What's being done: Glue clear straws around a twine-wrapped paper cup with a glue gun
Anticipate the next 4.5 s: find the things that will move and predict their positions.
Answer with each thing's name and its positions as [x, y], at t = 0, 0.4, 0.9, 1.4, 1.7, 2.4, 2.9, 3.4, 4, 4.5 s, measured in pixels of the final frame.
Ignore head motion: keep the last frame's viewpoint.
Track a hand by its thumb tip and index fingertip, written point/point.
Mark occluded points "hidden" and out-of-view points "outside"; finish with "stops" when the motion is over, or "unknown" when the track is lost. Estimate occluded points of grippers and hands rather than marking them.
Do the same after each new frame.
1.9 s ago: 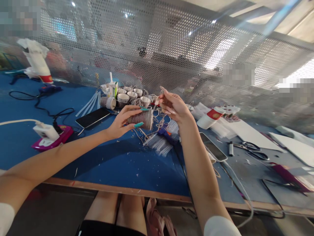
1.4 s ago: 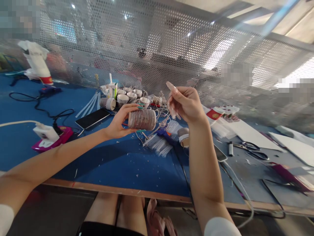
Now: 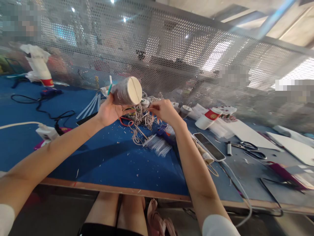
twine-wrapped paper cup: [127, 91] [125, 89] [109, 74] [101, 66] [124, 91] [125, 86] [125, 84] [123, 85] [127, 89] [128, 88]
blue hot glue gun: [165, 134] [165, 134] [165, 134] [165, 134] [165, 134] [164, 129] [170, 127] [185, 89] [170, 82] [171, 84]
loose length of twine: [144, 115] [145, 115] [135, 114] stops
left hand: [110, 90]/[132, 92] [112, 91]/[126, 90] [93, 78]/[116, 81] [87, 69]/[112, 77] [113, 93]/[122, 83] [121, 96]/[119, 77] [123, 96]/[117, 72] [122, 93]/[118, 75] [129, 103]/[123, 80] [130, 104]/[123, 80]
right hand: [145, 108]/[151, 114] [166, 104]/[167, 108] [171, 109]/[173, 112] [170, 111]/[174, 116] [164, 139]/[167, 135] [163, 133]/[166, 131] [169, 128]/[174, 131] [176, 89]/[172, 101] [157, 93]/[162, 99] [159, 97]/[161, 99]

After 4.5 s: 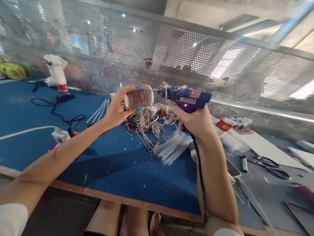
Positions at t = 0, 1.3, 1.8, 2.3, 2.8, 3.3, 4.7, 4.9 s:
twine-wrapped paper cup: [139, 98] [137, 98] [135, 99] [141, 115] [140, 115] [141, 117] [147, 130] [148, 130]
blue hot glue gun: [187, 100] [185, 104] [184, 105] [175, 138] stops
loose length of twine: [147, 124] [147, 124] [147, 124] [147, 124] [153, 126] [157, 127] [164, 124] [163, 125]
left hand: [140, 113]/[135, 90] [140, 111]/[134, 89] [138, 107]/[131, 90] [140, 119]/[138, 109] [137, 118]/[136, 109] [138, 121]/[137, 113] [143, 134]/[147, 123] [143, 135]/[147, 122]
right hand: [170, 108]/[172, 110] [170, 115]/[178, 115] [174, 113]/[178, 116] [175, 132]/[184, 125] [151, 122]/[153, 115] [168, 112]/[168, 122] [159, 108]/[167, 117] [157, 111]/[166, 119]

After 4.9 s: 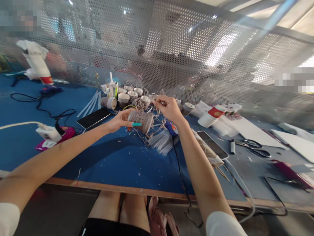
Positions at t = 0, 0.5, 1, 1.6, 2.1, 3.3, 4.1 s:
twine-wrapped paper cup: [141, 121] [140, 120] [140, 120] [140, 116] [140, 115] [122, 98] [129, 105]
blue hot glue gun: [170, 128] [170, 128] [170, 128] [170, 128] [170, 128] hidden [173, 94]
loose length of twine: [156, 113] [156, 114] [155, 115] [155, 115] [156, 114] [140, 116] [140, 116]
left hand: [136, 125]/[140, 113] [136, 127]/[140, 111] [134, 129]/[139, 111] [136, 126]/[138, 109] [137, 121]/[137, 106] [126, 107]/[115, 92] [128, 113]/[126, 99]

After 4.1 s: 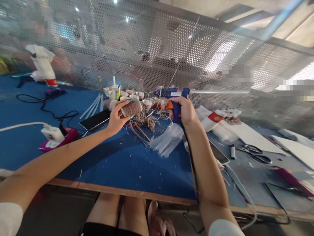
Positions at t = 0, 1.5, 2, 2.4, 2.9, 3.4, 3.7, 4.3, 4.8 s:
blue hot glue gun: [174, 98] [163, 105] [162, 106] [162, 107] [163, 106] [165, 105] [166, 105] [175, 100] [171, 132]
right hand: [168, 98]/[168, 105] [157, 106]/[161, 112] [157, 107]/[162, 114] [157, 109]/[163, 114] [158, 107]/[164, 113] [159, 106]/[164, 111] [159, 106]/[165, 112] [167, 102]/[170, 110] [170, 124]/[173, 115]

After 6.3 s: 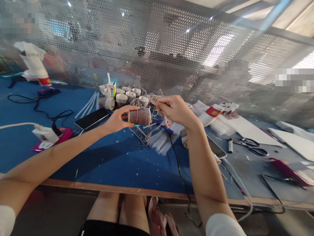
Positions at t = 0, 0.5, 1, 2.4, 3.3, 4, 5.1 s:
twine-wrapped paper cup: [139, 117] [142, 121] [142, 122] [141, 122] [142, 122] [145, 124] [145, 126]
loose length of twine: [155, 115] [156, 114] [154, 111] [151, 110] stops
left hand: [135, 125]/[139, 109] [136, 129]/[143, 113] [135, 130]/[143, 113] [136, 130]/[141, 117] [137, 129]/[141, 122] [138, 128]/[141, 129] [133, 134]/[142, 137]
right hand: [152, 101]/[162, 113] [151, 101]/[163, 113] [154, 104]/[163, 112] [154, 108]/[159, 114] stops

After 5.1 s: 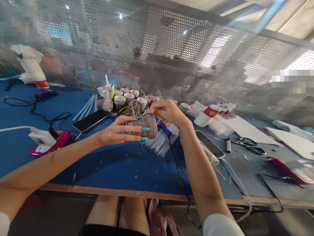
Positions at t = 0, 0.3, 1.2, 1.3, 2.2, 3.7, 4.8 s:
twine-wrapped paper cup: [142, 127] [143, 128] [141, 123] [141, 122] [137, 118] [121, 100] [123, 100]
blue hot glue gun: [165, 128] [165, 128] [165, 128] [165, 128] [165, 128] [161, 124] [169, 104]
loose length of twine: [149, 111] [149, 111] [158, 110] [160, 112] [156, 115] [137, 118] [137, 118]
left hand: [131, 136]/[140, 139] [134, 138]/[140, 141] [135, 134]/[137, 114] [136, 134]/[137, 111] [132, 129]/[131, 109] [124, 113]/[112, 96] [126, 113]/[115, 95]
right hand: [149, 109]/[157, 116] [147, 109]/[156, 116] [155, 91]/[161, 106] [156, 89]/[161, 105] [153, 100]/[163, 113] [155, 133]/[161, 131] [165, 111]/[169, 108]

